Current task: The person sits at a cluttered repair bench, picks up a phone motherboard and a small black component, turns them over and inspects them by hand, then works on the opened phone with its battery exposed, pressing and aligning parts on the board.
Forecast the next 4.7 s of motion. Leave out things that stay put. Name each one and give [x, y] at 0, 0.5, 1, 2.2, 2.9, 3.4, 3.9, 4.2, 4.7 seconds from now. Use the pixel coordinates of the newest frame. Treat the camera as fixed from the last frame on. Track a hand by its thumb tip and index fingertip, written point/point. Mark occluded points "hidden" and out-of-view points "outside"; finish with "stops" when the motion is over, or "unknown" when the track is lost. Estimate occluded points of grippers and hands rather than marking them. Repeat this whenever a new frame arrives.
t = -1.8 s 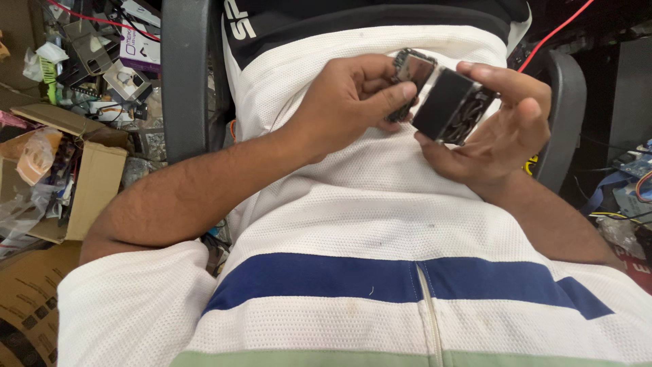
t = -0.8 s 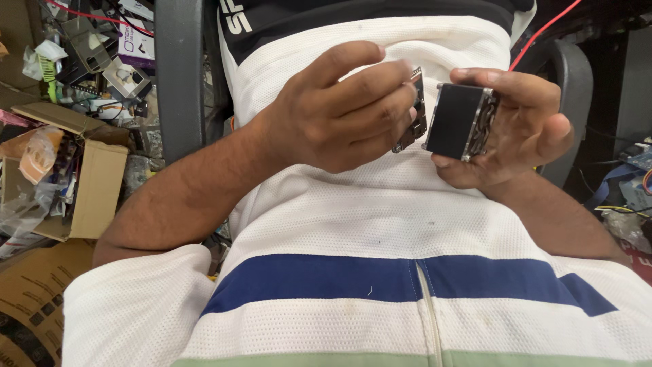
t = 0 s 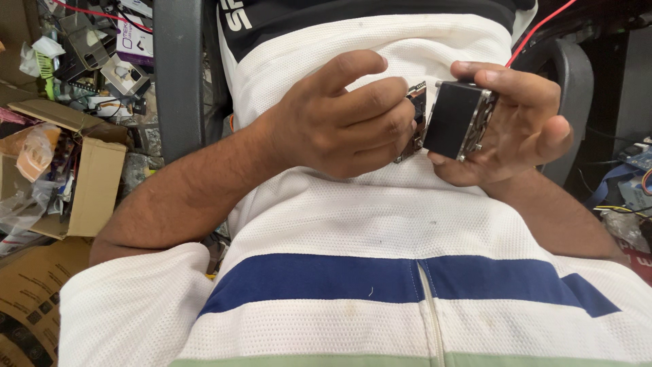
phone motherboard: [417, 120] [417, 122] [417, 124] [422, 81] [421, 77] [423, 78] [425, 80] [426, 80] [433, 88]
small black cooling fan: [458, 121] [455, 124] [457, 130] [473, 153] [470, 112] [472, 124] [478, 130] [479, 131] [488, 139]
left hand: [394, 117]/[388, 119] [395, 119]/[386, 123] [396, 120]/[389, 122] [416, 103]/[402, 86] [410, 97]/[408, 81] [409, 90]/[410, 79] [410, 94]/[410, 82] [411, 94]/[411, 82] [413, 104]/[413, 90]
right hand: [421, 146]/[568, 129] [421, 148]/[563, 133] [418, 151]/[553, 148] [420, 178]/[559, 196] [419, 129]/[570, 147] [430, 144]/[570, 151] [438, 142]/[575, 157] [437, 139]/[579, 157] [439, 157]/[589, 174]

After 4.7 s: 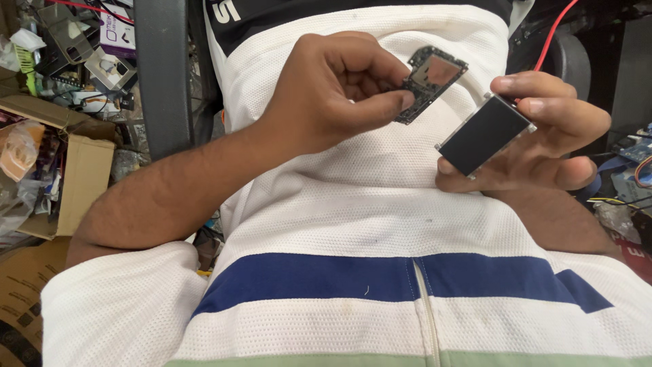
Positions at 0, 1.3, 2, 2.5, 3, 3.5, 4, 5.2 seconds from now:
phone motherboard: [429, 83] [429, 106] [423, 79] [420, 78] [420, 80] [420, 84] [427, 98] [428, 106]
small black cooling fan: [485, 136] [493, 150] [481, 149] [461, 137] [466, 131] [448, 133] [503, 175] [538, 187]
left hand: [408, 99]/[408, 84] [401, 111]/[423, 100] [398, 96]/[402, 78] [399, 94]/[399, 80] [399, 97]/[399, 83] [398, 98]/[397, 87] [395, 111]/[410, 106] [370, 128]/[379, 124]
right hand: [434, 153]/[590, 173] [421, 170]/[580, 200] [409, 169]/[569, 202] [411, 154]/[562, 179] [412, 150]/[555, 167] [397, 147]/[576, 186] [448, 190]/[610, 238] [523, 183]/[502, 169]

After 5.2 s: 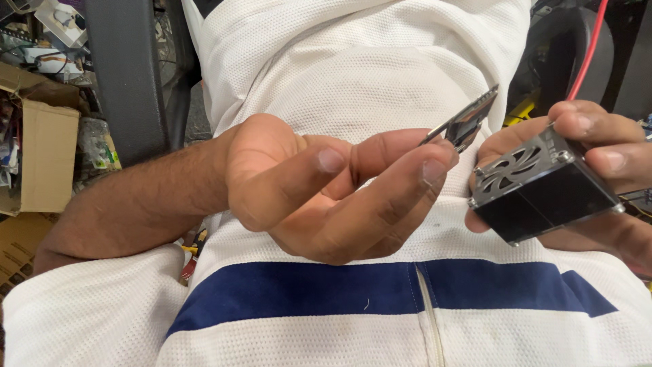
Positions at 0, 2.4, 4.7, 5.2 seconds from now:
phone motherboard: [464, 122] outside outside outside
left hand: [387, 144]/[399, 141] outside outside outside
right hand: [528, 181]/[506, 164] outside unknown

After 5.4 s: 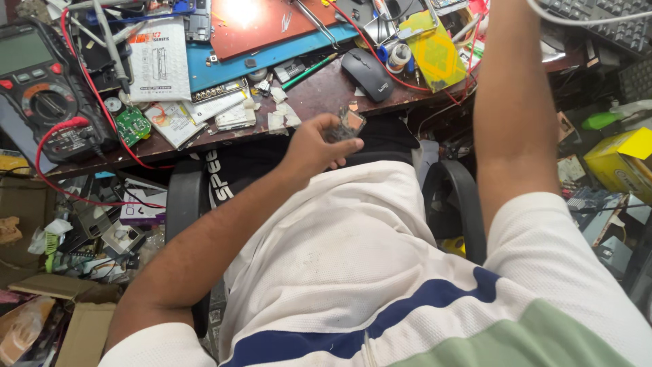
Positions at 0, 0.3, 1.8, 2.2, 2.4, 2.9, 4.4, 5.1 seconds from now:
phone motherboard: [346, 126] [307, 85] [354, 174] [356, 180] [362, 183] [363, 177] [352, 185] [345, 188]
opened phone with exposed battery: hidden [392, 90] [342, 222] [350, 219] stops
left hand: [362, 142]/[352, 132] [322, 101]/[314, 88] [322, 157]/[347, 174] [320, 169]/[346, 166] [325, 176]/[345, 169] [323, 174]/[345, 170] [317, 180]/[338, 175] [336, 214]/[332, 170]

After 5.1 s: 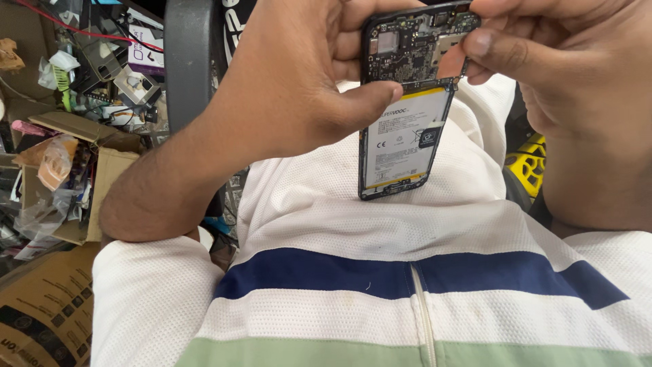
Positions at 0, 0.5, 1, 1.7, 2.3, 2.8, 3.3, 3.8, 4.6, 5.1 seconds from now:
phone motherboard: [420, 49] [416, 54] [421, 61] [414, 71] [413, 70] [418, 52] [421, 49] [420, 51] [417, 50] [412, 50]
left hand: [398, 91]/[414, 5] [401, 106]/[420, 20] [391, 52]/[398, 14] [379, 64]/outside [395, 50]/outside [373, 63]/[386, 14] [377, 97]/outside [362, 91]/outside [365, 86]/outside [367, 90]/[415, 4]
right hand: [480, 36]/[487, 16] [473, 44]/[481, 21] [474, 50]/[480, 14] [460, 57]/[466, 20] [453, 58]/[445, 14] [462, 34]/outside [484, 57]/outside [430, 94]/outside [428, 91]/outside [414, 106]/outside

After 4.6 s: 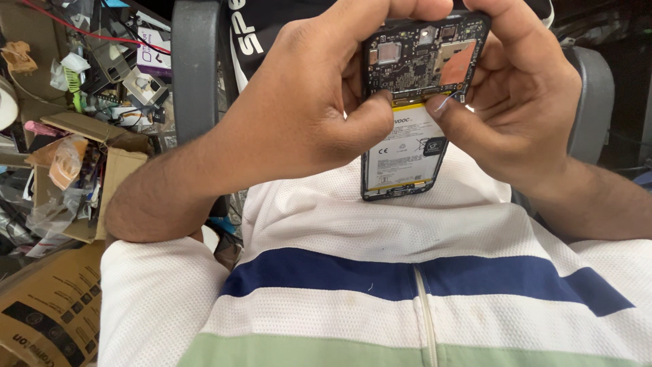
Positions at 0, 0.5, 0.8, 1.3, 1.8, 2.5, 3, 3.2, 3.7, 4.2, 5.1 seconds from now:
phone motherboard: [423, 57] [418, 58] [420, 56] [419, 65] [415, 73] [438, 77] [444, 79] [449, 77] [436, 83] [442, 82] [418, 74]
opened phone with exposed battery: [416, 112] [412, 113] [413, 110] [412, 117] [410, 120] [425, 115] [430, 116] [433, 113] [424, 122] [428, 119] [408, 120]
left hand: [371, 93]/[429, 5] [373, 96]/[421, 13] [375, 99]/[425, 13] [361, 112]/[411, 22] [379, 115]/[417, 31] [377, 139]/[436, 36] [384, 140]/[437, 39] [384, 139]/[431, 44] [384, 122]/[438, 41] [390, 123]/[440, 37] [397, 110]/[405, 49]
right hand: [433, 96]/outside [420, 112]/outside [424, 103]/outside [423, 111]/outside [407, 128]/[472, 4] [421, 111]/[472, 9] [426, 116]/[481, 12] [429, 122]/[485, 12] [456, 122]/outside [447, 107]/outside [452, 111]/outside

